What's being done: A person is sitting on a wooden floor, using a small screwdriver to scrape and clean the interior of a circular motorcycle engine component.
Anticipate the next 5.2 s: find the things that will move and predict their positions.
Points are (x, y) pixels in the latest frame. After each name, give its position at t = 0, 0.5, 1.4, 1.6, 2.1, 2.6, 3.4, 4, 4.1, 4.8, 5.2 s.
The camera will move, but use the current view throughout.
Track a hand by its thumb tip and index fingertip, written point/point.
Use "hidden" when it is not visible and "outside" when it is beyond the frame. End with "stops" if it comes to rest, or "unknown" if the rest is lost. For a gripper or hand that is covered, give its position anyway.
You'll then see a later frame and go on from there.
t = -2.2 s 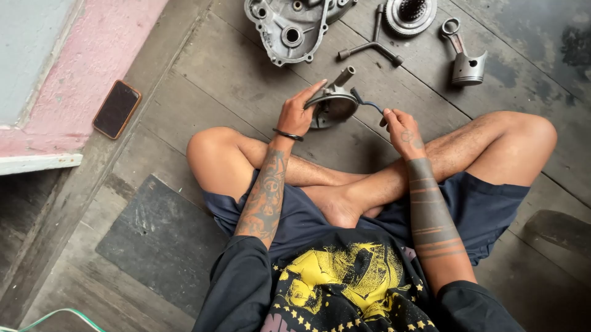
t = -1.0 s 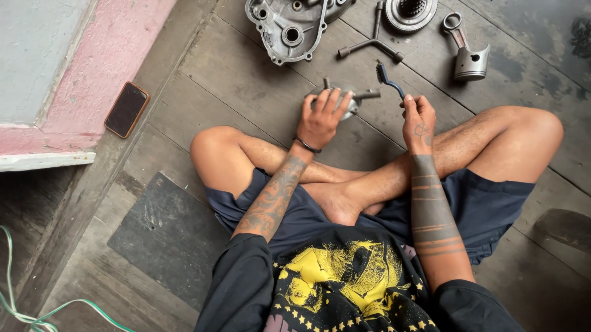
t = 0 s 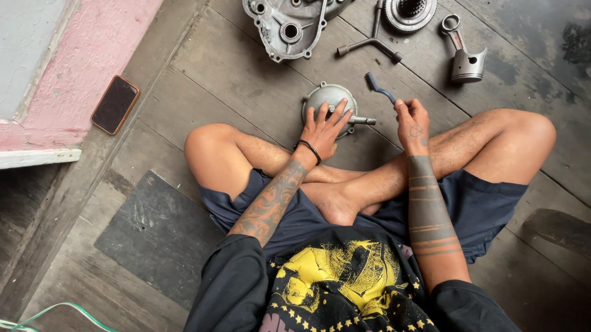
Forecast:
round silver engine cover: (330, 110) (328, 110) (331, 110) (333, 109) (342, 116) (345, 121) (325, 117) (325, 117) (327, 116) (325, 120) (329, 126)
blue toothbrush: (384, 92) (371, 103) (337, 81) (340, 79) (383, 98) (381, 97) (372, 104) (366, 96) (360, 98) (360, 101) (356, 101)
left hand: (330, 142)/(349, 109) (332, 117)/(324, 88) (328, 135)/(325, 97) (329, 135)/(320, 97) (340, 141)/(320, 102) (344, 150)/(324, 104) (305, 134)/(307, 95) (300, 124)/(313, 91) (300, 123)/(311, 92) (298, 121)/(314, 95) (305, 117)/(320, 92)
right hand: (399, 101)/(397, 108) (386, 107)/(392, 112) (348, 82)/(356, 85) (353, 81)/(362, 83) (395, 103)/(403, 107) (393, 100)/(401, 104) (385, 105)/(390, 112) (377, 100)/(383, 104) (373, 102)/(378, 105) (372, 101)/(378, 105) (368, 103)/(375, 108)

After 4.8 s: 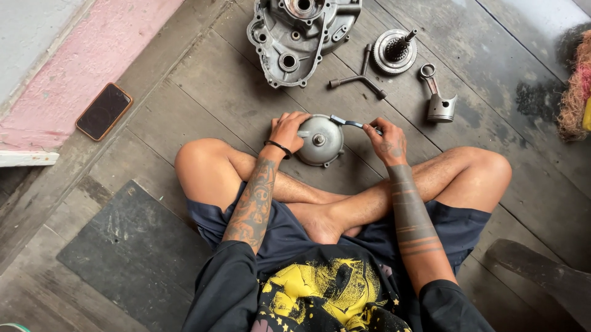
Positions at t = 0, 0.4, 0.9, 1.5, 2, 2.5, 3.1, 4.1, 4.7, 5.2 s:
round silver engine cover: (319, 140) (323, 145) (325, 145) (333, 146) stops
left hand: (295, 139)/(310, 116) (300, 135)/(317, 114) (300, 135)/(291, 93) (318, 130)/(314, 104) stops

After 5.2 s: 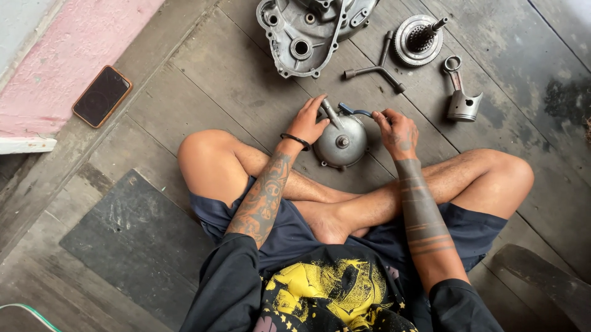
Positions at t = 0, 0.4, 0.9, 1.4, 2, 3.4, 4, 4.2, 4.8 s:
right hand: (376, 112)/(379, 123) (368, 113)/(373, 118) (368, 109)/(372, 116) (359, 117)/(361, 121) (377, 111)/(377, 112) (385, 115)/(388, 118) (388, 112)/(391, 114) (387, 110)/(392, 114) (378, 109)/(381, 113)

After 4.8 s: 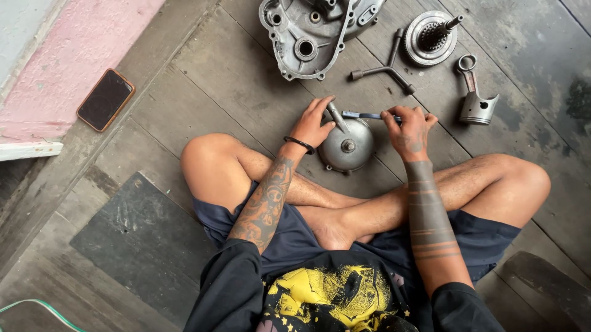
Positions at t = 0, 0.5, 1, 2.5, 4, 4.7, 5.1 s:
round silver engine cover: (346, 145) (347, 145) (349, 146) (353, 127) (354, 123) stops
blue toothbrush: (369, 115) (370, 117) (383, 115) (377, 139) (379, 138) (386, 124) (393, 130)
left hand: (334, 125)/(334, 97) (334, 127)/(334, 98) (333, 129)/(331, 104) (325, 139)/(309, 131) (326, 137)/(314, 126) stops
right hand: (383, 112)/(386, 117) (384, 112)/(388, 116) (397, 111)/(402, 117) (391, 138)/(395, 139) (389, 137)/(394, 137) (402, 127)/(403, 135) (403, 133)/(411, 134)

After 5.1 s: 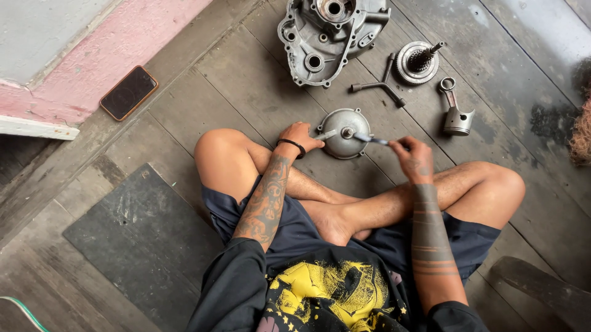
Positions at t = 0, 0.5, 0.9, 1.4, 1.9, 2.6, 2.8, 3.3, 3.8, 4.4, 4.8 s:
blue toothbrush: (379, 141) (381, 142) (368, 150) (370, 147) (374, 145) (379, 140) (379, 143) (382, 142) (389, 142) stops
right hand: (388, 142)/(394, 146) (392, 142)/(398, 146) (377, 146)/(384, 149) (377, 143)/(385, 146) (383, 143)/(390, 145) (378, 140)/(394, 145) (371, 144)/(390, 148) (372, 144)/(390, 147) (377, 140)/(396, 146) (371, 144)/(389, 146) (376, 141)/(393, 144)

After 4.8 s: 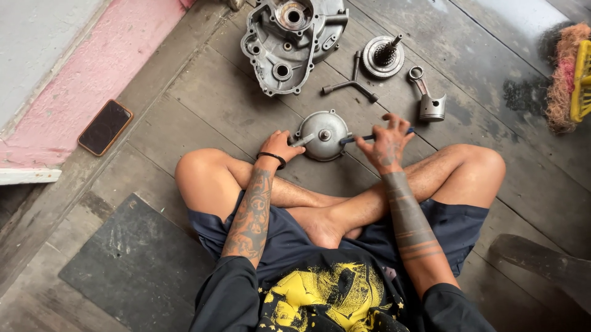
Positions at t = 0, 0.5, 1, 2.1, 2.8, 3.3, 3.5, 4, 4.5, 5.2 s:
blue toothbrush: (369, 137) (368, 137) (365, 139) (363, 137) (356, 142) (357, 145) (367, 140) (369, 143) (368, 147) (364, 142)
right hand: (357, 139)/(373, 139) (354, 138)/(371, 139) (352, 140)/(368, 141) (350, 139)/(368, 141) (343, 144)/(360, 144) (342, 148)/(360, 148) (352, 141)/(369, 142) (354, 144)/(370, 144) (354, 150)/(369, 147) (348, 143)/(364, 145)

